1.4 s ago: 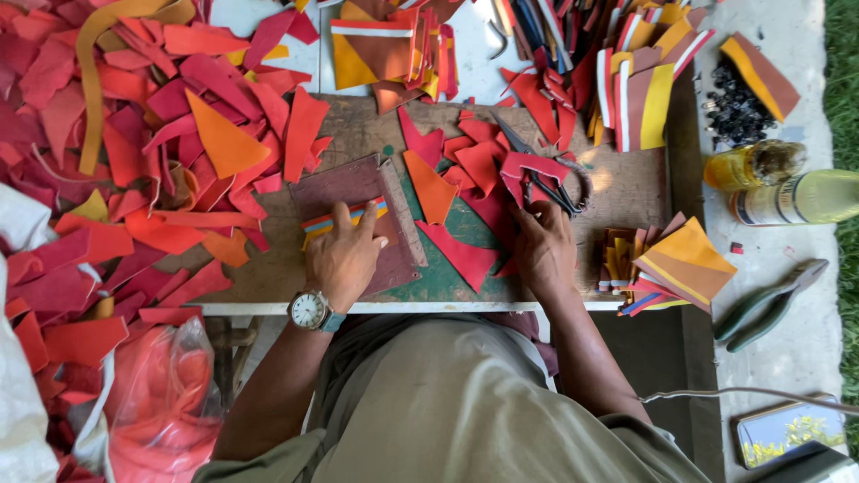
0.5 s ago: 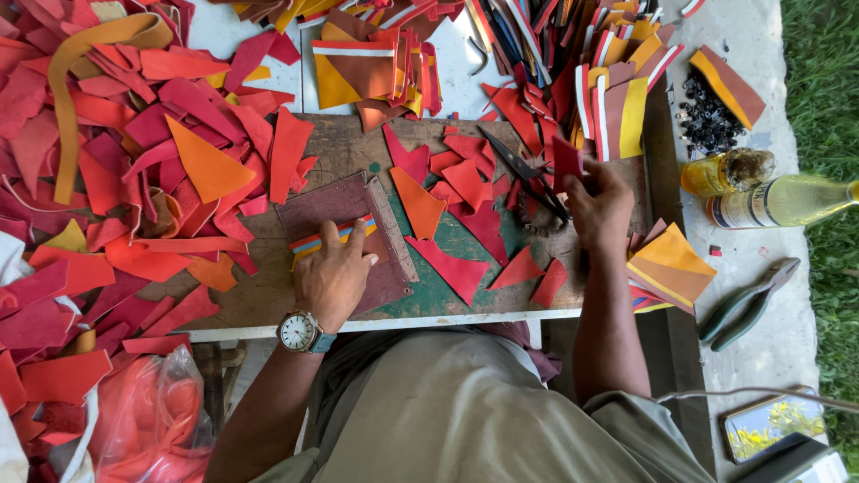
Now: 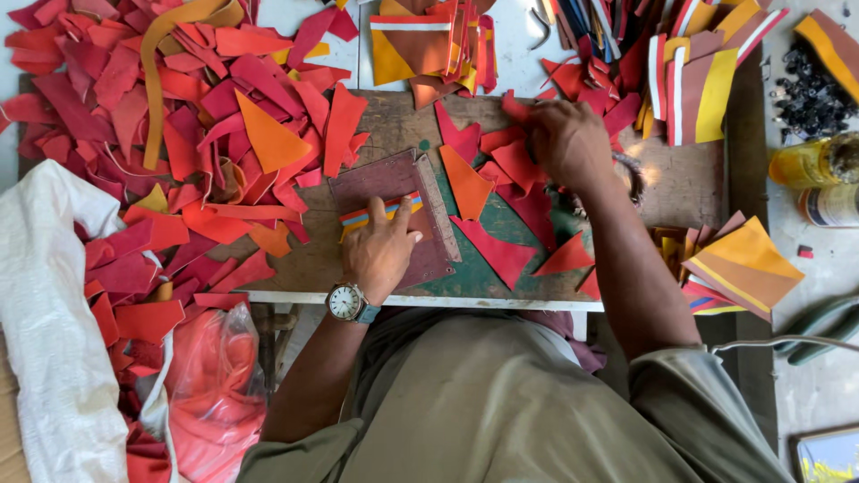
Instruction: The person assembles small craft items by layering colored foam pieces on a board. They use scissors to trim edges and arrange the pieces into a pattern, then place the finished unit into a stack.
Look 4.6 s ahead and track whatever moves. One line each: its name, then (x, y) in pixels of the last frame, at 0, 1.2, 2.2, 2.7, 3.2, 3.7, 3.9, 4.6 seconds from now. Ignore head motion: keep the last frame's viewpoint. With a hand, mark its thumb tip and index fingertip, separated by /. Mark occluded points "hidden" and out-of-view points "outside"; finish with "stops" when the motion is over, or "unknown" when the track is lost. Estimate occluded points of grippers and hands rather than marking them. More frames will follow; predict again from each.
yellow and brown panel with blue stripe: (380, 215) (316, 261) (316, 261) (316, 261) (316, 261) (316, 261) (316, 261) (361, 238)
small red foam scrap: (521, 114) (452, 240) (454, 258) (452, 239) (537, 235) stops
long red foam piece: (342, 127) (342, 127) (342, 127) (342, 127) (335, 114) (327, 121) (444, 191) (450, 226)
left hand: (419, 237)/(404, 200) (447, 252)/(439, 227) (444, 272)/(446, 263) (459, 269)/(452, 263) (323, 143)/(309, 126) (306, 147)/(284, 124) (421, 211)/(413, 203) (402, 257)/(411, 223)
right hand: (537, 126)/(531, 114) (477, 248)/(465, 235) (484, 244)/(477, 235) (492, 230)/(490, 222) (557, 206)/(569, 178) (456, 188)/(464, 153) (438, 201)/(433, 193) (453, 225)/(462, 210)

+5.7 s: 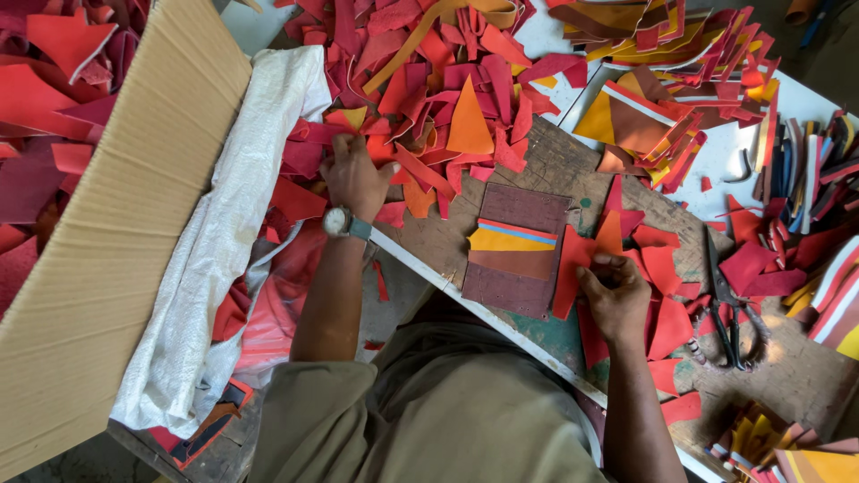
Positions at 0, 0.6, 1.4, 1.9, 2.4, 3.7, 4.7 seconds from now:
yellow and brown panel with blue stripe: (514, 248) (514, 248) (518, 252) (521, 251) (526, 249) (549, 240) (636, 256)
long red foam piece: (572, 270) (606, 277) (607, 287) stops
wide red foam piece: (380, 150) (457, 193) (584, 271) (572, 283) (564, 285) (572, 274) (579, 288)
left hand: (390, 164)/(363, 144) (459, 173)/(464, 158) (540, 287)/(556, 265) (539, 288)/(559, 264) (537, 288)/(557, 263) (560, 286)/(559, 264) (571, 291)/(567, 292)
right hand: (582, 271)/(595, 263) (613, 265)/(644, 249) (594, 304)/(595, 282) (571, 316)/(580, 282) (566, 319)/(573, 284) (562, 337)/(559, 304) (707, 343)/(735, 340)

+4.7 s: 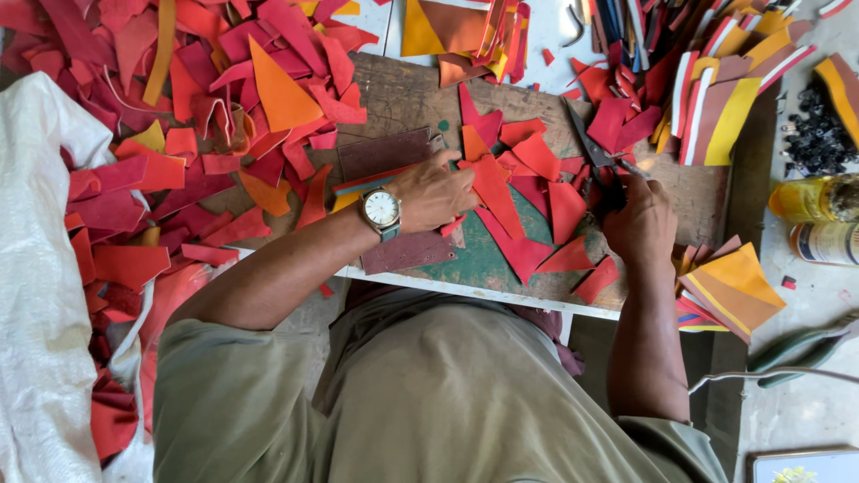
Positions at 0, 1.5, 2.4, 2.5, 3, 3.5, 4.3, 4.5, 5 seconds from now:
yellow and brown panel with blue stripe: (362, 190) (362, 190) (362, 190) (362, 190) (346, 207) (330, 219) (370, 208) stops
scissors with wrapped handles: (600, 164) (556, 213) (582, 206) stops
wide red foam piece: (463, 201) (507, 155) (481, 200) (464, 193) (449, 195) (439, 193) stops
left hand: (457, 207)/(455, 209) (525, 140)/(513, 104) (462, 197)/(470, 150) (445, 183)/(448, 141) (425, 211)/(416, 175) (434, 219)/(421, 184) (421, 225)/(413, 192) (412, 231)/(435, 199) (425, 230)/(433, 198)
right hand: (599, 195)/(622, 180) (530, 223)/(541, 237) (512, 192)/(522, 155) (492, 205)/(499, 181) (452, 243)/(456, 213) (439, 243)/(445, 211) (444, 249)/(450, 221) (441, 247)/(446, 221) (453, 249)/(453, 236)

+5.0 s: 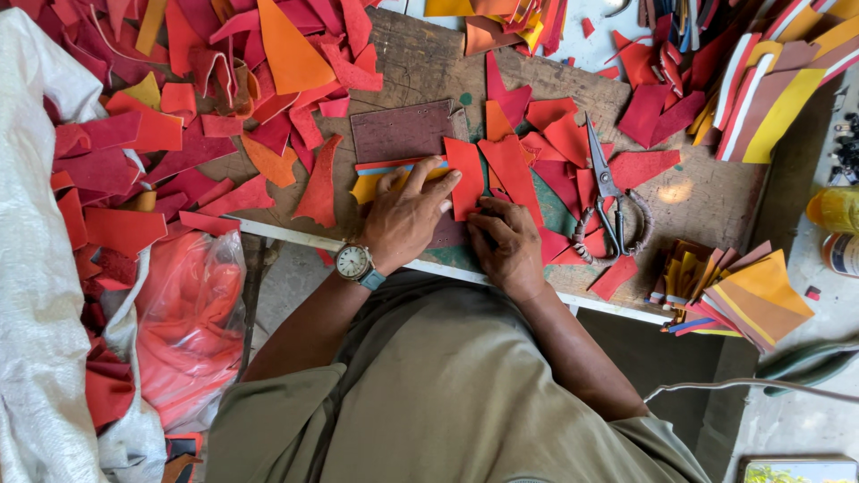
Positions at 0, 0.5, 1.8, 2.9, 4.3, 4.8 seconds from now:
scissors with wrapped handles: (607, 192) (607, 192) (608, 193) (579, 194) (615, 200) (615, 200)
wide red foam piece: (464, 176) (467, 175) (486, 176) (571, 130) (470, 169) (465, 179)
curved red-orange foam scrap: (319, 185) (319, 185) (319, 185) (319, 185) (319, 185) (329, 146)
left hand: (444, 207)/(455, 173) (460, 207)/(457, 176) (473, 202)/(486, 144) (592, 132)/(575, 122) (425, 207)/(438, 196) (336, 173)/(327, 151)
right hand: (472, 229)/(474, 216) (471, 231)/(471, 214) (598, 241)/(620, 211) (561, 202)/(557, 206) (470, 210)/(455, 140) (438, 205)/(434, 144)

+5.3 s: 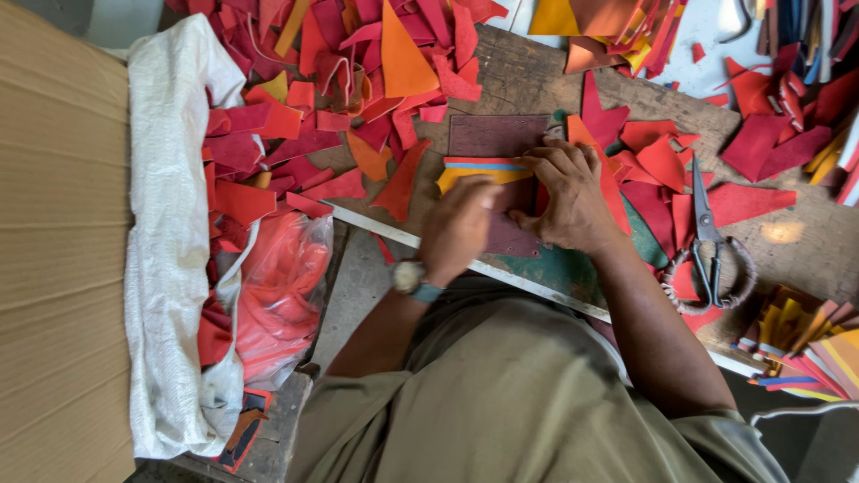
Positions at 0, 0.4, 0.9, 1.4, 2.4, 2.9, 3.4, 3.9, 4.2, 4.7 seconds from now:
yellow and brown panel with blue stripe: (483, 176) (480, 178) (477, 176) (478, 178) (480, 175) (522, 165) (552, 169) (548, 40) outside outside
wide red foam piece: (542, 196) (548, 185) (545, 176) (548, 175) (548, 182) (554, 158) (591, 141) (601, 31) hidden hidden
orange triangular foam piece: (580, 133) (580, 133) (580, 133) (580, 133) (580, 133) (580, 133) (582, 147) (585, 161) (608, 146) (608, 146)
left hand: (488, 199)/(495, 184) (514, 203)/(513, 190) (531, 208)/(536, 167) (532, 211)/(532, 173) (519, 197)/(529, 169) (524, 154)/(517, 145) (569, 148)/(555, 143) (586, 23)/(592, 0) outside outside
right hand: (515, 217)/(517, 159) (563, 227)/(574, 157) (561, 211)/(563, 173) (545, 220)/(544, 165) (547, 222)/(549, 176) (547, 190)/(556, 149) (604, 176)/(597, 145) (610, 205)/(606, 172) (609, 229)/(602, 202) outside

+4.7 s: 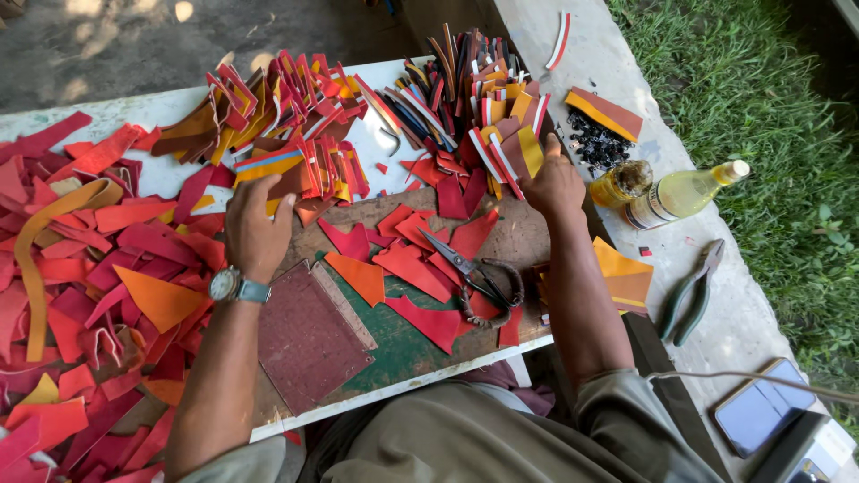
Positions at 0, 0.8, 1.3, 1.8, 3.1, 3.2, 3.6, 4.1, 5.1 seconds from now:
yellow and brown panel with white stripe: (518, 154) (528, 133) (324, 339) (302, 343) (302, 341) (302, 340) (317, 321) (316, 332) (318, 329)
orange triangular foam piece: (358, 278) (358, 278) (358, 278) (358, 278) (358, 278) (358, 278) (358, 278) (338, 288) (344, 323)
left hand: (290, 197)/(274, 176) (294, 337)/(251, 309) (285, 348)/(280, 333) (262, 344)/(253, 327) (266, 343)/(249, 327) (261, 344)/(260, 322) (320, 339)/(309, 334) (321, 350)/(317, 307) (325, 349)/(320, 306)
right hand: (519, 182)/(553, 137) (541, 154)/(550, 140) (338, 319)/(333, 294) (352, 363)/(337, 311) (363, 375)/(336, 343) (360, 374)/(333, 343) (375, 402)/(356, 394) (364, 302)/(357, 273) (363, 320)/(365, 313)

